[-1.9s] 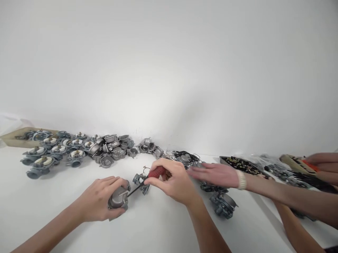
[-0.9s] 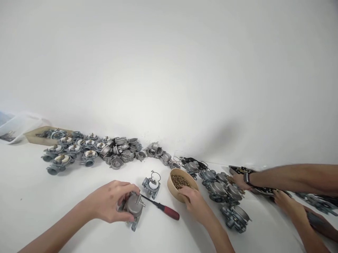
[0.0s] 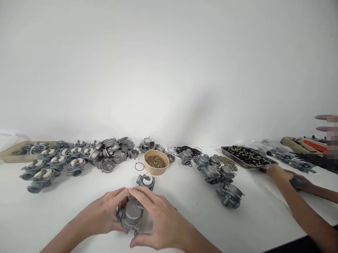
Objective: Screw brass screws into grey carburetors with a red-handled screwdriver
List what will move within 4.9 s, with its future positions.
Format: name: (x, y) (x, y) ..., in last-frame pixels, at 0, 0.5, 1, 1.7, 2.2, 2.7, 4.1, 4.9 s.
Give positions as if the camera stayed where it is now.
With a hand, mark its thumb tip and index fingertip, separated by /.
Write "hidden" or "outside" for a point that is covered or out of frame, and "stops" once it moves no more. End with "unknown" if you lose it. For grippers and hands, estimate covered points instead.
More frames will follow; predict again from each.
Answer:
grey carburetor: (133, 213) (186, 175) (190, 166) stops
grey carburetor: (77, 166) (77, 166) (77, 166) (76, 163) (95, 174) (124, 191) (122, 189) (122, 189)
grey metal carburetor cover: hidden hidden hidden hidden hidden hidden (117, 165) (123, 183)
left hand: (125, 234)/(133, 198) (125, 205)/(122, 204) (119, 201)/(115, 203) (86, 162)/(82, 157) (96, 181)/(102, 169) (121, 196)/(129, 187) (116, 169)/(114, 172) (108, 177)/(111, 172)
right hand: (132, 243)/(128, 191) (183, 180)/(185, 165) (189, 167)/(190, 160) (148, 178)/(146, 168) (145, 188)/(143, 172) (150, 191)/(143, 175) (129, 167)/(129, 159) (125, 195)/(113, 178)

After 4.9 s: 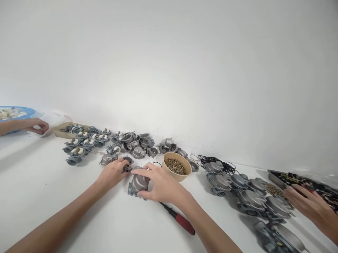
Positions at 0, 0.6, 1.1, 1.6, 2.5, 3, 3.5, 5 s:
grey carburetor: (138, 187) (138, 187) (138, 187) (138, 187) (138, 187) (138, 187) (142, 197) (140, 188)
grey metal carburetor cover: (140, 182) (140, 185) (140, 185) (140, 185) (140, 183) (140, 184) (144, 194) (140, 185)
grey metal carburetor cover: (127, 164) (138, 159) (144, 162) (143, 169) (167, 182) (167, 186) stops
left hand: (126, 170)/(129, 167) (136, 169)/(135, 160) (141, 177)/(144, 167) (136, 166)/(142, 168) (139, 199)/(146, 174) (139, 199)/(147, 174) (142, 211)/(153, 182) (141, 177)/(142, 176)
right hand: (141, 195)/(131, 174) (141, 170)/(144, 149) (144, 176)/(145, 148) (149, 174)/(139, 159) (165, 195)/(161, 173) (173, 160)/(169, 159) (171, 167)/(171, 166) (143, 176)/(141, 174)

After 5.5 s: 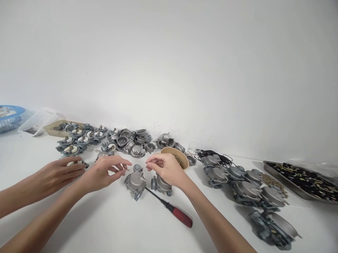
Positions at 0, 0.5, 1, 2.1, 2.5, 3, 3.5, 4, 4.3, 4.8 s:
red-handled screwdriver: (170, 207) (170, 207) (170, 207) (170, 207) (170, 207) (174, 207) (164, 160) (154, 163) stops
left hand: (125, 170)/(131, 167) (123, 179)/(129, 177) (123, 180)/(129, 178) (125, 180)/(127, 184) (126, 180)/(126, 185) (140, 192)/(142, 169) (133, 194)/(145, 173) (135, 193)/(143, 172) stops
right hand: (147, 163)/(145, 166) (145, 173)/(142, 174) (147, 177)/(143, 179) (151, 173)/(149, 177) (177, 194)/(181, 203) (185, 209)/(183, 216) (174, 157)/(170, 159) (163, 161)/(159, 161) stops

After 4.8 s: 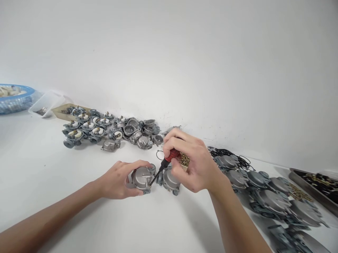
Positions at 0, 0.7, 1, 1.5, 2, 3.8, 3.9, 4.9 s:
red-handled screwdriver: (165, 163) (163, 164) (161, 166) (158, 167) (161, 166) (141, 179) (144, 170) (131, 168)
right hand: (176, 162)/(170, 161) (158, 161)/(150, 142) (157, 166)/(152, 146) (161, 163)/(149, 145) (159, 160)/(154, 148) (143, 166)/(135, 156) (154, 155)/(147, 144) (140, 169)/(134, 145)

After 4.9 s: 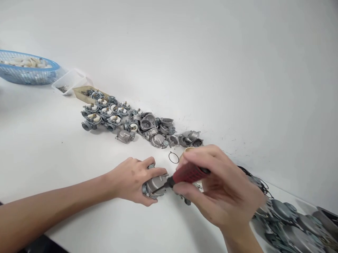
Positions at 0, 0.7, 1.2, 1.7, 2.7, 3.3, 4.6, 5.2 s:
red-handled screwdriver: (174, 180) (178, 180) (189, 190) (188, 189) (212, 228) hidden (149, 205) (149, 205)
grey carburetor: (156, 184) (154, 185) (154, 186) (155, 186) (146, 173) (155, 187) hidden outside
grey metal carburetor cover: (157, 182) (155, 183) (155, 183) (156, 183) (147, 171) (158, 185) hidden outside
grey metal carburetor cover: (190, 190) (190, 190) (190, 190) (190, 190) (190, 190) (190, 190) (193, 195) (190, 200)
left hand: (154, 197)/(163, 172) (154, 198)/(162, 171) (154, 199)/(162, 173) (154, 199)/(164, 172) (145, 179)/(155, 163) (152, 186)/(170, 175) (195, 202)/(192, 179) (184, 207)/(198, 193)
right hand: (176, 180)/(186, 154) (183, 181)/(183, 153) (185, 185)/(187, 162) (185, 182)/(187, 165) (204, 231)/(208, 241) (133, 228)/(146, 204) outside outside

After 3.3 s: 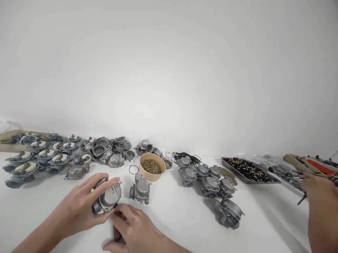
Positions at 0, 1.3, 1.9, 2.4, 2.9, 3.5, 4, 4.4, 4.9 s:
grey carburetor: (140, 190) (142, 189) (140, 192) (139, 191) (133, 193) (131, 197) stops
grey carburetor: (108, 197) (274, 211) (240, 192) (231, 188) (230, 191) (230, 192) (227, 188) stops
grey metal carburetor cover: (110, 194) (279, 207) (243, 188) (233, 185) (232, 188) (231, 188) (229, 185) stops
grey metal carburetor cover: (142, 188) (144, 186) (141, 191) (140, 189) (134, 191) (132, 195) (133, 195) (132, 193) (131, 192)
left hand: (106, 199)/(117, 180) (148, 191)/(144, 176) (140, 200)/(149, 183) (139, 203)/(145, 173) (133, 207)/(139, 175) (133, 211)/(138, 177) (132, 213)/(137, 175) (135, 214)/(139, 176) (132, 186)/(137, 171)
right hand: outside/(111, 221) (264, 203)/(272, 194) (232, 182)/(238, 182) (223, 180)/(227, 180) (224, 186)/(229, 182) (228, 190)/(227, 184) (241, 182)/(238, 180) (162, 164)/(161, 162) (148, 161)/(149, 157)

